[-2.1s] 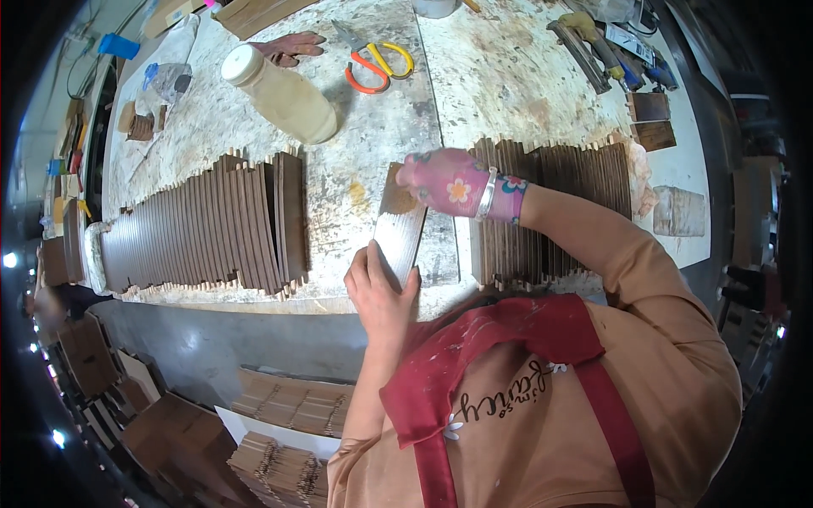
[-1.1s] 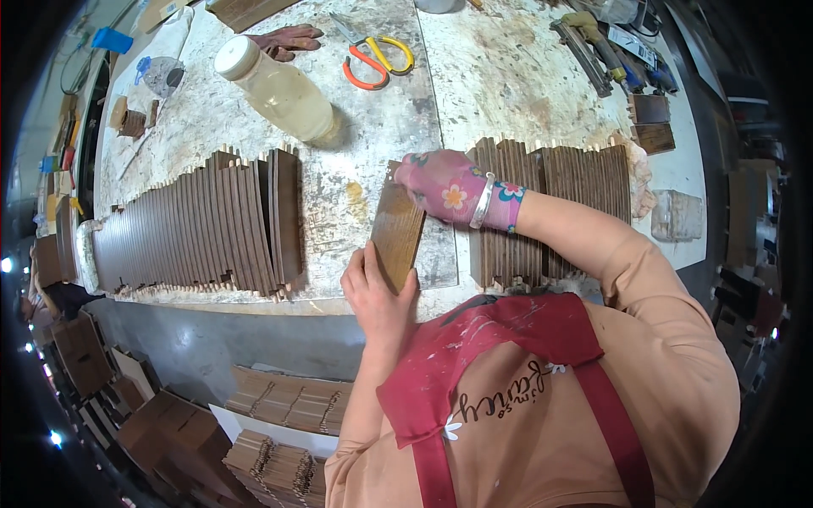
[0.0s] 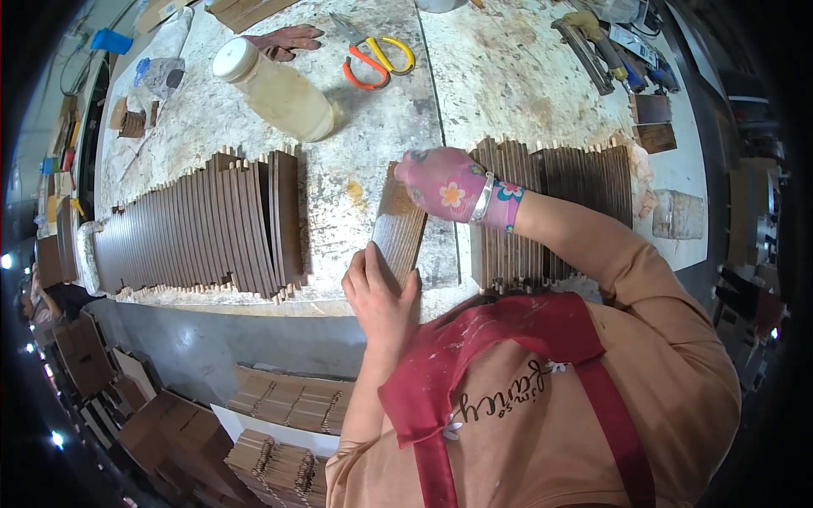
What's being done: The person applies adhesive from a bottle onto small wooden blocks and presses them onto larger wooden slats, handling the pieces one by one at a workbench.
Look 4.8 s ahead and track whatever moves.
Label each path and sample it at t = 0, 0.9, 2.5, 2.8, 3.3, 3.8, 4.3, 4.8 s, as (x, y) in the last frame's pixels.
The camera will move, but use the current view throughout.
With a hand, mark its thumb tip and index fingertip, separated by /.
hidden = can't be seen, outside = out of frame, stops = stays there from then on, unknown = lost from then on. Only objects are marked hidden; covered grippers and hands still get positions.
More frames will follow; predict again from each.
small metal scraper blade: (415, 196) (416, 189) (404, 163) stops
right hand: (415, 186)/(414, 177) (415, 178)/(413, 172) (413, 164)/(414, 161) (411, 165)/(414, 158) (416, 162)/(410, 154) (417, 161)/(412, 160) stops

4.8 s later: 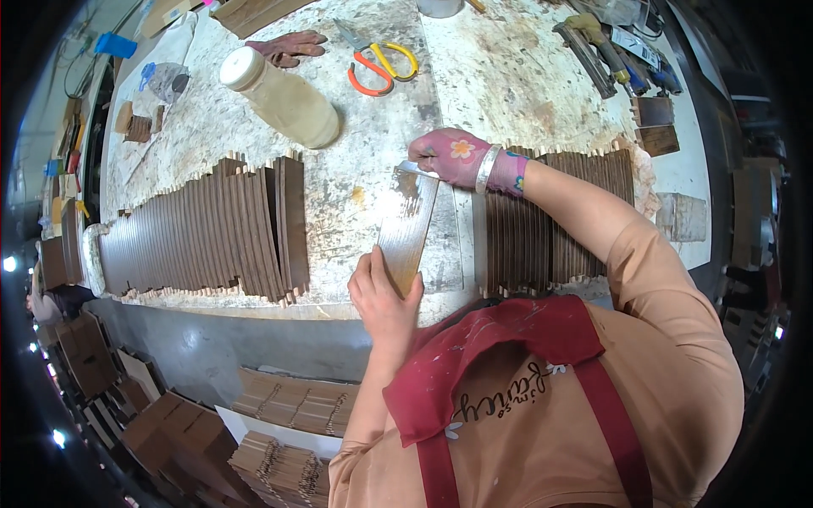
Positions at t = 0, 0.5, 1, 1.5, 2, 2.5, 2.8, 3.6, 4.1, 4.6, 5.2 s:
small metal scraper blade: (414, 169) (417, 178) (420, 187) (423, 195) (424, 193) hidden hidden (424, 194) hidden hidden (421, 186)
right hand: (419, 164)/(423, 165) (426, 178)/(420, 170) (425, 184)/(416, 172) (432, 189)/(416, 172) (423, 179)/(419, 174) (426, 184)/(417, 173) (424, 182)/(417, 176) (429, 185)/(420, 175) (426, 188)/(418, 176) (424, 189)/(421, 183) (428, 172)/(417, 159)

